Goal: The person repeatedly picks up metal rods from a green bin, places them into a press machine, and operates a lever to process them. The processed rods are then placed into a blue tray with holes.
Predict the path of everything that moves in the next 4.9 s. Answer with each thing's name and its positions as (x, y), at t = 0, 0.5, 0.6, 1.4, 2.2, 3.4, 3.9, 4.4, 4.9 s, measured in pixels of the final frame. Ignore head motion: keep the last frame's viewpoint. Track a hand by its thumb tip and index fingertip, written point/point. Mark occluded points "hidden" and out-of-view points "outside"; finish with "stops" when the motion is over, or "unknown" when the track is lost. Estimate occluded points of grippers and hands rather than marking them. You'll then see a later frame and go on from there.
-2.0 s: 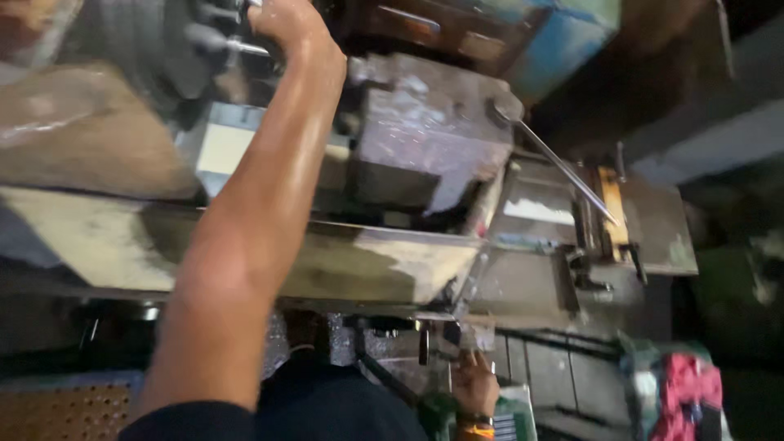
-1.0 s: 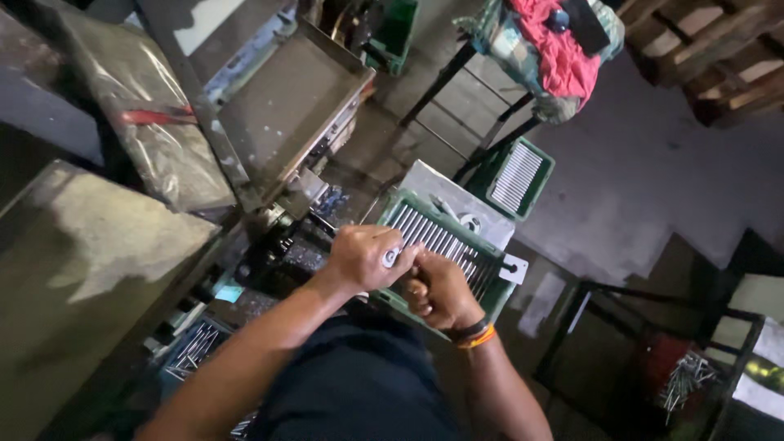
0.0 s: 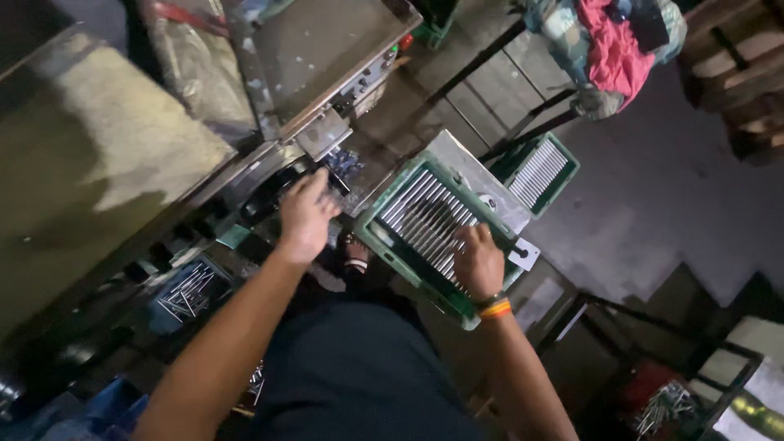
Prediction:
round steel clamp collar with pin: (326, 198) (143, 336) (143, 362) outside outside outside outside hidden hidden
thin hex key: hidden hidden (371, 224) hidden hidden (90, 439) (252, 328) (357, 255) (339, 248)
left hand: (321, 173)/(320, 187) (121, 321)/(144, 333) (111, 361)/(141, 355) outside outside outside outside/(85, 439) (50, 399)/(80, 402) (49, 401)/(66, 403)
right hand: (452, 247)/(457, 233) (415, 240)/(424, 225) (374, 228)/(378, 214) outside outside (90, 428)/(95, 438) (166, 304)/(190, 325) (368, 223)/(379, 217) (360, 220)/(373, 213)

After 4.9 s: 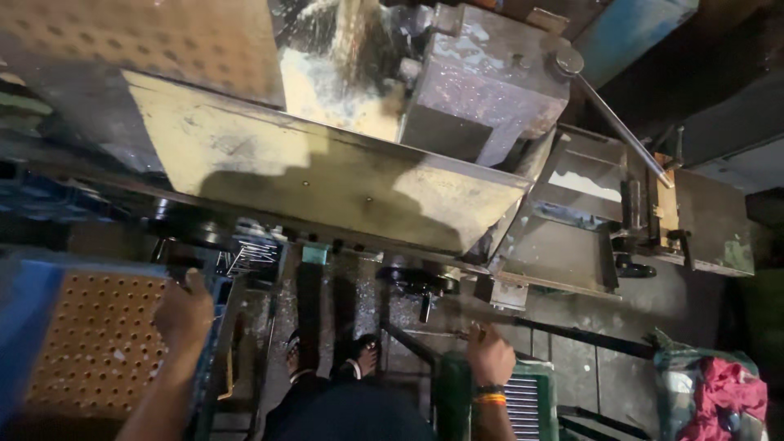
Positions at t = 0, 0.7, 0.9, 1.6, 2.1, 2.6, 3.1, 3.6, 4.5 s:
steel lever with round hub: (622, 129) (622, 129) (622, 129) (622, 129) (622, 129) (622, 129) (605, 138) stops
round steel clamp collar with pin: hidden hidden hidden (182, 282) (187, 293) outside (354, 47) (339, 26) (327, 15)
thin hex key: (439, 333) (452, 335) (451, 337) (457, 327) (445, 324) (541, 252) (610, 188) hidden hidden
shiny steel rod: hidden hidden hidden hidden hidden hidden (387, 64) (372, 43) (364, 29)
left hand: (194, 271)/(184, 282) (198, 272)/(181, 284) (196, 273)/(179, 294) (203, 274)/(186, 282) (201, 288)/(188, 286) (397, 2)/(396, 10) (364, 23)/(369, 29) (347, 18)/(343, 18) (333, 11)/(339, 10)
right hand: (475, 325)/(482, 328) (474, 327)/(483, 329) (474, 326)/(481, 329) (479, 335)/(489, 330) (488, 339)/(488, 338) (527, 255)/(529, 252) (622, 186)/(642, 167) (616, 184)/(636, 177) (610, 199)/(654, 174)

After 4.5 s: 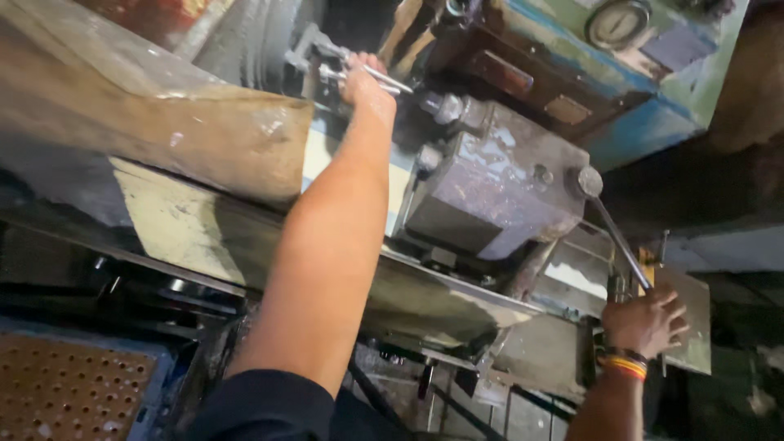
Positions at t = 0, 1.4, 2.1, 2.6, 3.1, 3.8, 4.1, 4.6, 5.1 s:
round steel clamp collar with pin: (331, 75) outside outside outside outside outside outside outside outside
shiny steel rod: (374, 83) outside outside outside outside outside outside outside outside
left hand: (349, 53)/(355, 53) outside outside outside outside outside outside outside (455, 379)/(448, 397)
right hand: (623, 306)/(675, 290) outside outside outside outside outside outside outside outside

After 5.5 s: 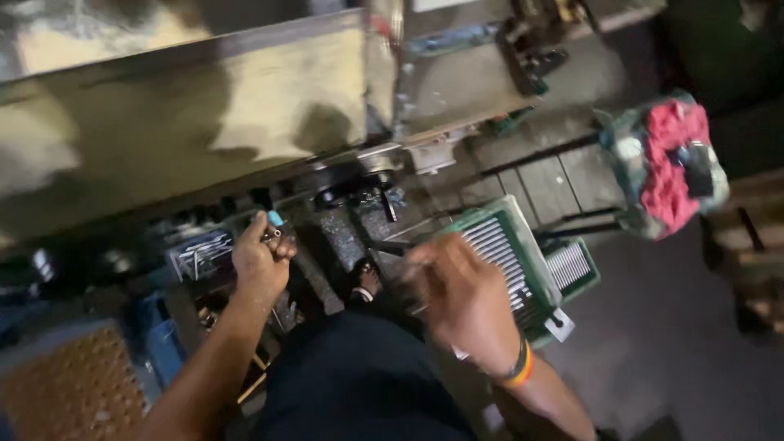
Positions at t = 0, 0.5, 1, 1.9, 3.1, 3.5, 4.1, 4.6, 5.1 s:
round steel clamp collar with pin: (273, 234) (98, 368) outside outside (117, 402) (117, 355) (42, 277) (32, 94) outside
thin hex key: hidden hidden hidden hidden (179, 323) (285, 275) (393, 226) (405, 127) outside
left hand: (259, 211)/(267, 232) (114, 329)/(130, 350) outside outside (163, 355)/(177, 366) (157, 321)/(175, 309) (104, 271)/(77, 266) outside outside
right hand: (428, 283)/(430, 268) outside outside outside (174, 321)/(193, 328) (235, 248)/(245, 265) (422, 223)/(419, 225) (398, 144)/(397, 138) outside

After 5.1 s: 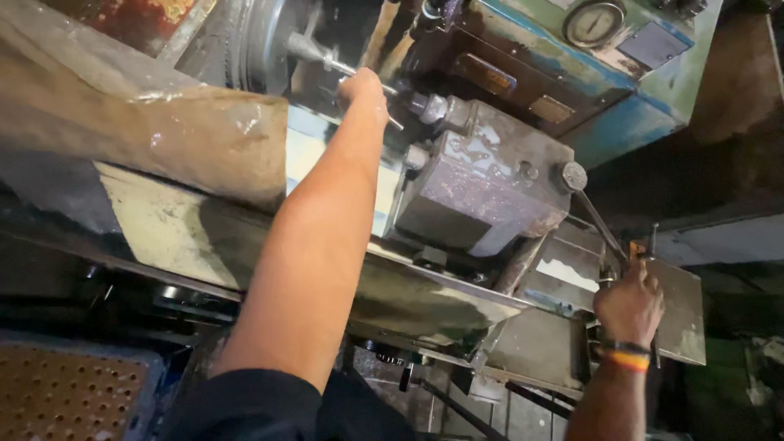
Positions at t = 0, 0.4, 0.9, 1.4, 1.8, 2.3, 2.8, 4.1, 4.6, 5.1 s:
steel lever with round hub: (606, 232) (596, 230) (600, 228) (601, 227) (606, 233) (618, 264) (618, 264) hidden hidden hidden
round steel clamp collar with pin: (328, 59) (328, 59) (321, 73) (324, 71) (321, 67) (489, 184) (758, 371) outside outside outside
round steel clamp collar with pin: (347, 89) (342, 79) (336, 63) (337, 57) (327, 56) (327, 56) hidden hidden hidden hidden
thin hex key: (605, 282) (603, 276) (600, 268) (598, 269) (526, 334) (442, 409) hidden hidden hidden outside
shiny steel rod: (364, 77) (370, 94) (365, 91) (360, 89) (355, 87) (451, 166) (609, 295) outside outside outside
shiny steel rod: (385, 115) (387, 111) (369, 87) (371, 76) (359, 80) (359, 80) (359, 80) hidden hidden hidden
left hand: (361, 71)/(368, 77) (364, 62)/(374, 65) (353, 66)/(355, 71) (343, 56)/(346, 59) (336, 52)/(334, 54) (451, 29)/(452, 37) (618, 324)/(619, 304) outside outside outside
right hand: (621, 280)/(644, 257) (607, 276)/(621, 265) (605, 270)/(627, 264) (608, 273)/(626, 268) (595, 302)/(648, 286) (449, 425)/(466, 409) outside/(469, 419) outside outside outside

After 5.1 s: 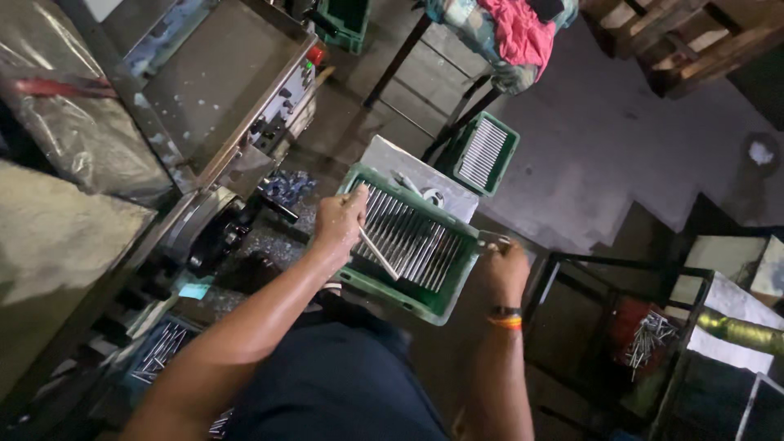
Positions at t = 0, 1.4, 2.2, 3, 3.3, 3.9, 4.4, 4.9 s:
round steel clamp collar with pin: (353, 211) (361, 190) (178, 267) outside outside outside outside outside
thin hex key: (492, 234) hidden hidden hidden hidden hidden outside outside
flat notched metal gauge: (489, 245) (476, 228) (476, 228) hidden hidden hidden hidden hidden
shiny steel rod: (375, 250) (384, 208) (419, 227) hidden hidden hidden hidden hidden
left hand: (367, 189)/(362, 220) (351, 162)/(361, 185) (156, 246)/(174, 267) outside outside outside outside outside
right hand: (490, 244)/(494, 239) (386, 215)/(386, 210) (416, 242)/(421, 227) outside outside outside outside outside

